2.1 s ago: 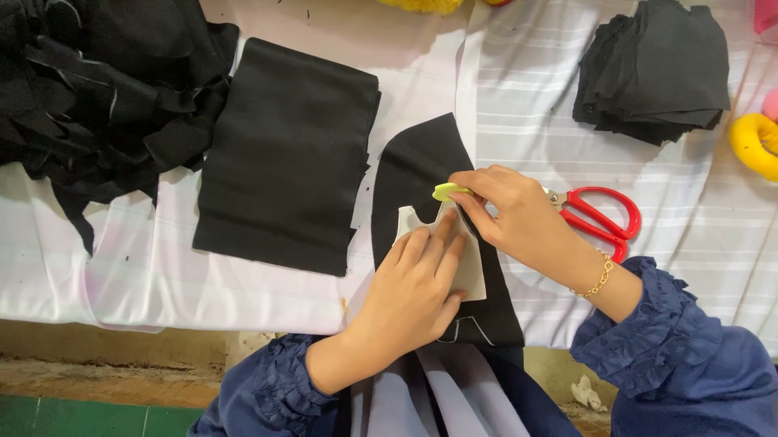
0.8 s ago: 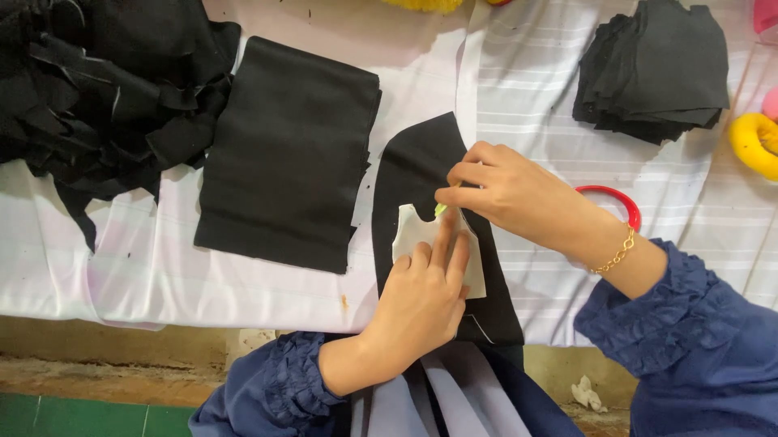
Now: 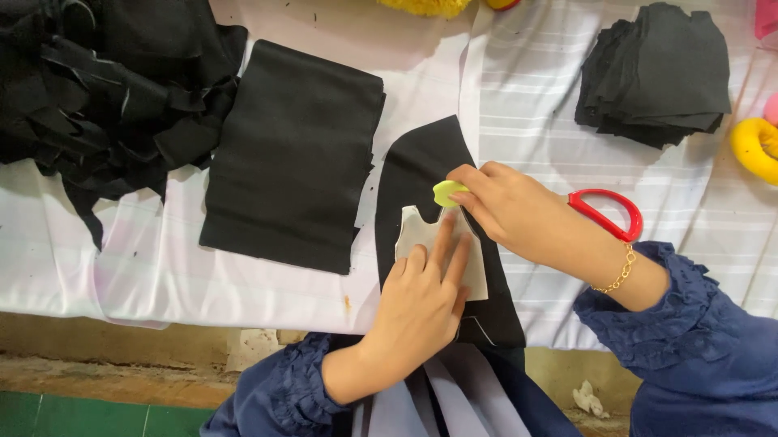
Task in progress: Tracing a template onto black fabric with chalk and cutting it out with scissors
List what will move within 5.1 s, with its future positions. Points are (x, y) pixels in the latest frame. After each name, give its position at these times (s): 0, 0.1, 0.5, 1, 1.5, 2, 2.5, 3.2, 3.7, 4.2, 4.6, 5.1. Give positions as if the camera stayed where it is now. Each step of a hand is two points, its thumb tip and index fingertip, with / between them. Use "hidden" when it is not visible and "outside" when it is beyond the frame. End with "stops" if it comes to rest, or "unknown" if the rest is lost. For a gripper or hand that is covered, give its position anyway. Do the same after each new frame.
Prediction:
yellow-green tailor's chalk: (449, 193) (448, 192) (448, 194) (452, 192) (447, 188) (424, 193) (423, 209) (402, 199) (393, 202) (395, 199) (407, 196) (402, 219)
left hand: (456, 285)/(463, 236) (453, 286)/(464, 237) (459, 286)/(462, 234) (469, 285)/(426, 225) (471, 283)/(425, 226) (468, 284)/(423, 232) (468, 285)/(422, 230) (466, 284)/(423, 233) (468, 287)/(423, 231) (466, 284)/(423, 233) (465, 285)/(422, 230) (468, 283)/(427, 244)
right hand: (462, 197)/(454, 187) (457, 200)/(454, 187) (456, 200)/(455, 187) (459, 197)/(461, 191) (453, 189)/(456, 194) (425, 193)/(431, 201) (428, 214)/(443, 216) (412, 202)/(412, 200) (401, 205)/(399, 200) (409, 202)/(399, 203) (417, 198)/(420, 201) (439, 188)/(413, 205)

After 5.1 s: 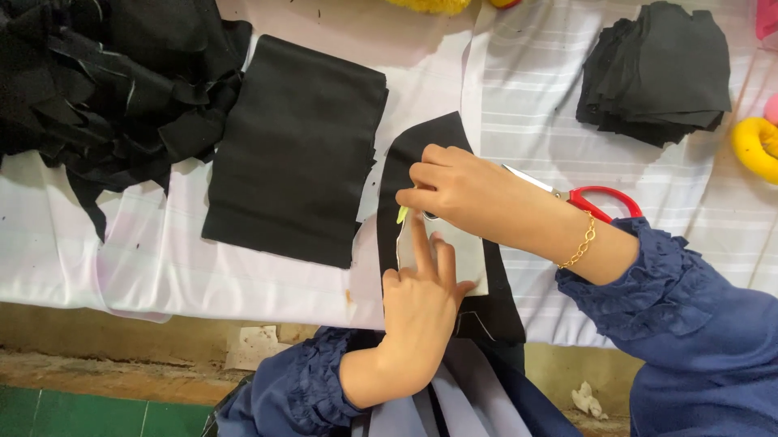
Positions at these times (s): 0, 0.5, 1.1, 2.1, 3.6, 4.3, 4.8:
yellow-green tailor's chalk: (402, 214) (397, 239) (461, 174) (494, 229) (501, 264) (499, 263) (488, 278)
left hand: (468, 278)/(427, 239) (470, 280)/(428, 228) (470, 276)/(449, 233) (475, 276)/(466, 231) stops
right hand: (440, 183)/(413, 199) (432, 205)/(426, 227) (467, 174)/(485, 196) (496, 228)/(523, 258) (501, 266)/(531, 295) (510, 271)/(502, 265) (494, 281)/(496, 282)

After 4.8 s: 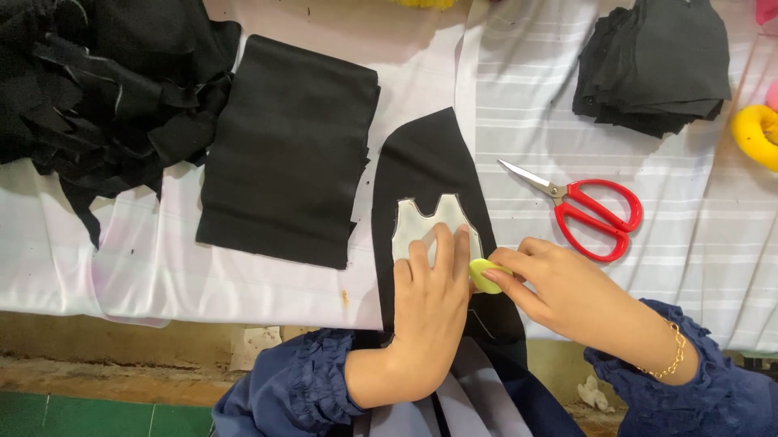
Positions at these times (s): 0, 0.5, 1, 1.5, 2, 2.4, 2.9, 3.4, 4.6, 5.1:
yellow-green tailor's chalk: (486, 276) (479, 234) (397, 251) (400, 294) (394, 293) (478, 212) (478, 243) (404, 308) (401, 310) (431, 306)
left hand: (457, 265)/(458, 229) (492, 288)/(454, 237) (494, 288)/(453, 255) (448, 286)/(459, 290) (451, 286)/(461, 308) (445, 265)/(452, 254) (400, 280)/(425, 262) (398, 275)/(429, 264) (401, 289)/(428, 269) (383, 266)/(436, 276)
right hand: (493, 278)/(495, 279) (495, 242)/(482, 229) (435, 226)/(401, 242) (413, 266)/(402, 276) (419, 267)/(395, 285) (479, 217)/(476, 221) (479, 249)/(467, 236) (411, 294)/(399, 295) (411, 313)/(403, 304) (444, 310)/(444, 308)

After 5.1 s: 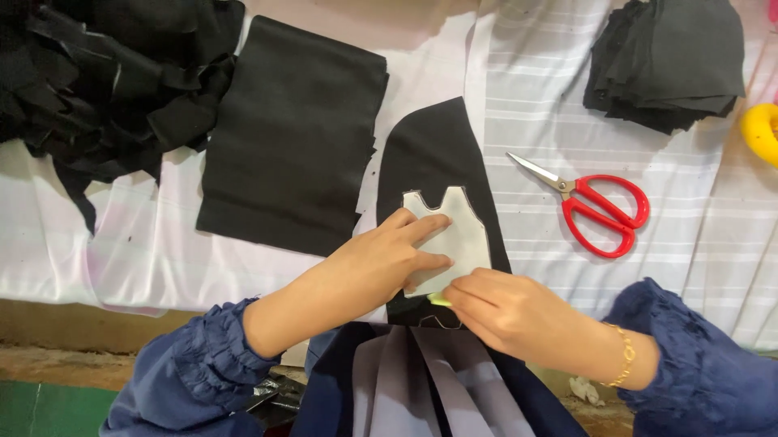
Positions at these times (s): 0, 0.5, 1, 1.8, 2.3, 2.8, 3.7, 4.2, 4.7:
yellow-green tailor's chalk: (440, 300) (500, 284) (488, 292) (498, 247) (547, 90) stops
white vest-shaped template: (446, 243) (446, 243) (446, 243) (468, 237) (535, 81) stops
chalk-marked black fabric piece: (442, 218) (442, 218) (442, 218) (442, 218) (442, 218) (452, 225) (474, 176) (478, 175) (471, 151)
red-handled scissors: (585, 199) (585, 199) (585, 199) (585, 199) (585, 199) (581, 207) (576, 161) (593, 146) (595, 139)
left hand: (389, 259)/(444, 269) (392, 263)/(442, 270) (390, 262)/(443, 270) (445, 279)/(462, 257) (416, 217)/(380, 208) (435, 214)/(423, 177) (516, 181)/(495, 93) (509, 189)/(514, 126) (454, 166)/(494, 134)
right hand: (452, 304)/(452, 302) (510, 291)/(501, 281) (505, 301)/(493, 288) (500, 247)/(480, 252) (574, 141)/(576, 108) (595, 233)/(583, 186) (511, 182)/(528, 131) (534, 166)/(544, 114) (541, 152)/(561, 115)

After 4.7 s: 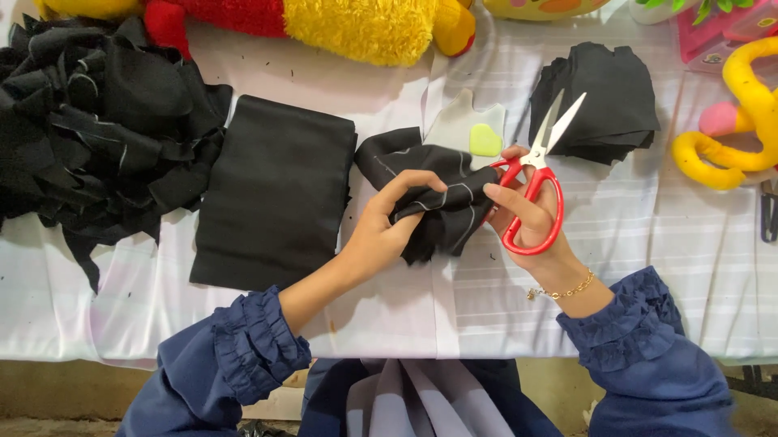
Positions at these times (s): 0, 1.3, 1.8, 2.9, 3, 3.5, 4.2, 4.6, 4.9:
chalk-marked black fabric piece: (432, 194) (385, 166) (384, 162) (386, 162) (380, 160) (400, 175) (396, 173) stops
red-handled scissors: (532, 177) (480, 246) (469, 248) (471, 251) (466, 260) stops
left hand: (415, 208)/(443, 180) (391, 160)/(394, 139) (412, 180)/(392, 135) (410, 182)/(379, 126) (406, 180)/(373, 124) (433, 203)/(407, 135) (429, 202)/(403, 134) (429, 202)/(399, 133) (424, 197)/(393, 130)
right hand: (491, 190)/(506, 157) (494, 251)/(440, 257) (483, 253)/(430, 255) (470, 249)/(433, 257) (476, 268)/(424, 267) (468, 269)/(432, 266) (462, 261)/(441, 271) (462, 259)/(442, 272) (470, 258)/(440, 271)

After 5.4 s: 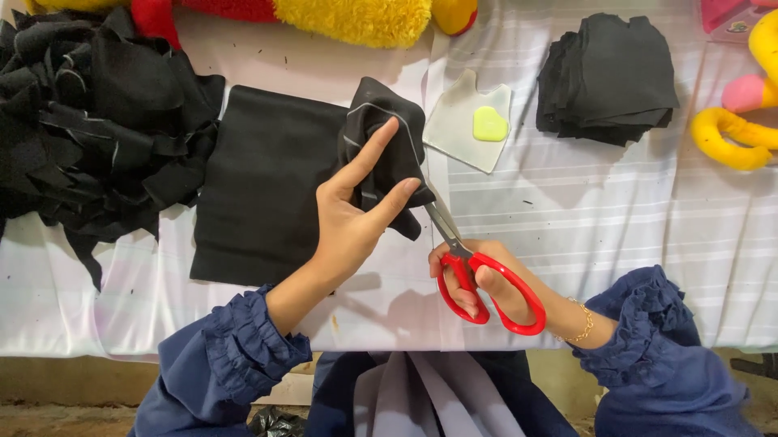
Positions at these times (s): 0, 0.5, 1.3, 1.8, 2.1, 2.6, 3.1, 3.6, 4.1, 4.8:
chalk-marked black fabric piece: (387, 155) (411, 177) (410, 177) (407, 176) (418, 188) (420, 188) (417, 182) (405, 177) stops
red-handled scissors: (470, 261) (473, 253) (475, 250) (470, 257) (477, 253) (478, 252) (479, 253) (475, 255) (483, 253) (485, 252)
left hand: (414, 184)/(388, 122) (444, 215)/(423, 147) (444, 213)/(422, 146) (431, 202)/(419, 147) (447, 219)/(433, 152) (448, 220)/(435, 156) (448, 224)/(425, 150) (425, 204)/(411, 154) (424, 202)/(422, 140) (426, 206)/(422, 137)
right hand: (477, 268)/(434, 272) (479, 258)/(443, 280) (470, 233)/(465, 284) (480, 272)/(428, 270) (488, 260)/(455, 290) (490, 250)/(462, 292) (484, 248)/(462, 290) (475, 256)/(458, 293) (480, 269)/(445, 269) (472, 250)/(455, 266)

